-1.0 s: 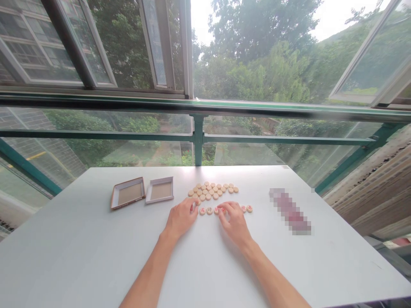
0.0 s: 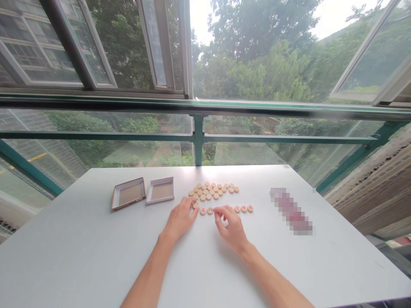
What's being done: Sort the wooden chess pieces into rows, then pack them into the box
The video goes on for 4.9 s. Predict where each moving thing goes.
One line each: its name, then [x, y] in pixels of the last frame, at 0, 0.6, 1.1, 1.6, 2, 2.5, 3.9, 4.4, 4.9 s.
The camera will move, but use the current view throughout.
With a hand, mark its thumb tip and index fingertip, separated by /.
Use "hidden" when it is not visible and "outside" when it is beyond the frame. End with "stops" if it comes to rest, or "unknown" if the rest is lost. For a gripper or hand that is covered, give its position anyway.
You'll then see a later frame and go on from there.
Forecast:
round wooden chess piece, red character: [195, 205] [203, 200] [207, 206] [211, 212] [211, 210] [211, 209] stops
left hand: [196, 208]/[197, 203] [200, 195]/[204, 202] [215, 202]/[218, 204] [208, 211]/[206, 221] [209, 216]/[210, 209] [207, 216]/[209, 208] [209, 210]/[207, 207] stops
right hand: [218, 214]/[212, 213] [212, 204]/[208, 196] [218, 205]/[212, 199] [213, 211]/[209, 210] [215, 207]/[206, 207] [213, 211]/[211, 206] [211, 214]/[206, 205] stops

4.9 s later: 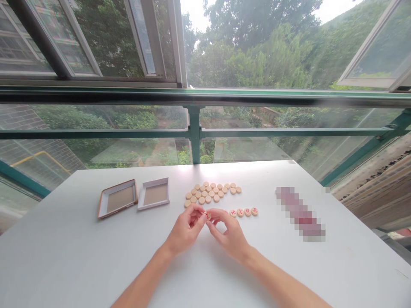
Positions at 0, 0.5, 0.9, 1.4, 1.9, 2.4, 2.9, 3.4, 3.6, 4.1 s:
round wooden chess piece, red character: [207, 216] [206, 216] [206, 216] [206, 217] [204, 215] [194, 208] [193, 214] [193, 215] stops
left hand: [206, 216]/[205, 214] [205, 214]/[204, 216] [207, 217]/[204, 215] [204, 214]/[205, 214] [206, 217]/[204, 215] [197, 208]/[196, 208] [194, 212]/[193, 217] [193, 211]/[192, 216] [191, 209]/[193, 212] [194, 212]/[193, 211]
right hand: [210, 222]/[206, 213] [210, 223]/[205, 214] [209, 224]/[205, 215] [210, 223]/[206, 213] [209, 224]/[204, 215] [210, 225]/[205, 214] [211, 225]/[203, 219] [211, 224]/[204, 221] [215, 216]/[211, 208] [215, 213]/[212, 199]

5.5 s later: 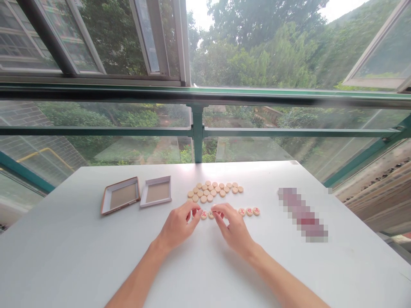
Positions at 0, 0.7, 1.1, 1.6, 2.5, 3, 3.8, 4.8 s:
round wooden chess piece, dark character: [214, 210] [205, 220] [207, 215] [208, 219] [207, 219] [206, 220] [186, 209] [186, 212]
left hand: [200, 212]/[199, 214] [206, 220]/[202, 227] [205, 218]/[204, 227] [208, 219]/[210, 228] [205, 217]/[207, 227] [205, 221]/[203, 228] [188, 210]/[187, 216] [187, 209]/[188, 213]
right hand: [217, 214]/[211, 212] [208, 228]/[204, 220] [211, 223]/[208, 213] [209, 227]/[205, 216] [211, 226]/[205, 215] [211, 225]/[204, 214] [211, 224]/[203, 219] [210, 225]/[203, 226]

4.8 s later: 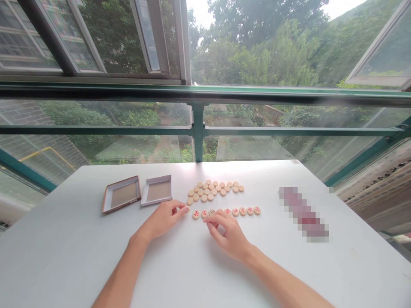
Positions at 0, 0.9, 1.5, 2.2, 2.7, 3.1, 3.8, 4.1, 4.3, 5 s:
round wooden chess piece, dark character: [190, 201] [190, 201] [190, 201] [188, 200] [190, 202] [190, 202] [210, 219] [209, 218] stops
left hand: [188, 208]/[189, 212] [189, 211]/[188, 211] [186, 201]/[187, 201] [189, 201]/[186, 199] [190, 206]/[188, 200] [189, 206]/[188, 199] [212, 222]/[209, 217] [211, 218]/[208, 216] [210, 217]/[209, 219] [210, 217]/[212, 224]
right hand: [211, 224]/[204, 225] [211, 226]/[203, 225] [217, 214]/[211, 212] [215, 214]/[209, 214] [216, 217]/[209, 216] [216, 217]/[209, 217] [214, 221]/[209, 214] [213, 221]/[209, 215] [213, 220]/[209, 217] [211, 222]/[206, 212]

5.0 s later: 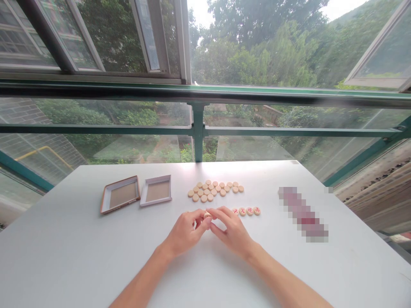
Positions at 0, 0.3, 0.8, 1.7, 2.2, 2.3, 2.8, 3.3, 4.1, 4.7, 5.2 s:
left hand: [210, 217]/[213, 224] [210, 219]/[209, 229] [208, 220]/[213, 224] [208, 219]/[211, 227] [207, 216]/[208, 229] stops

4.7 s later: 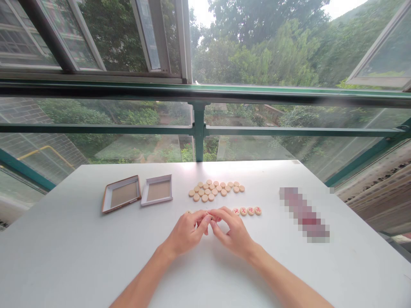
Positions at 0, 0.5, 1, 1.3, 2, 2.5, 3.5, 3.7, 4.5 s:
round wooden chess piece, dark character: [210, 217] [212, 215] [233, 203] [270, 207] [271, 214] [266, 217] stops
round wooden chess piece: [241, 188] [241, 188] [241, 188] [241, 188] [241, 188] [241, 188] [243, 189] [243, 189] [224, 224]
left hand: [210, 217]/[211, 228] [210, 216]/[210, 229] [205, 214]/[205, 223] [203, 213]/[202, 221] [199, 208]/[199, 214] [197, 207]/[197, 212] [193, 203]/[194, 207] [195, 205]/[196, 209] [218, 223]/[218, 228]
right hand: [214, 222]/[208, 215] [215, 221]/[211, 217] [234, 200]/[231, 199] [269, 199]/[265, 199] [267, 206]/[264, 209] [276, 205]/[270, 204] [246, 191]/[242, 189] [245, 192]/[242, 190] [226, 227]/[225, 222]

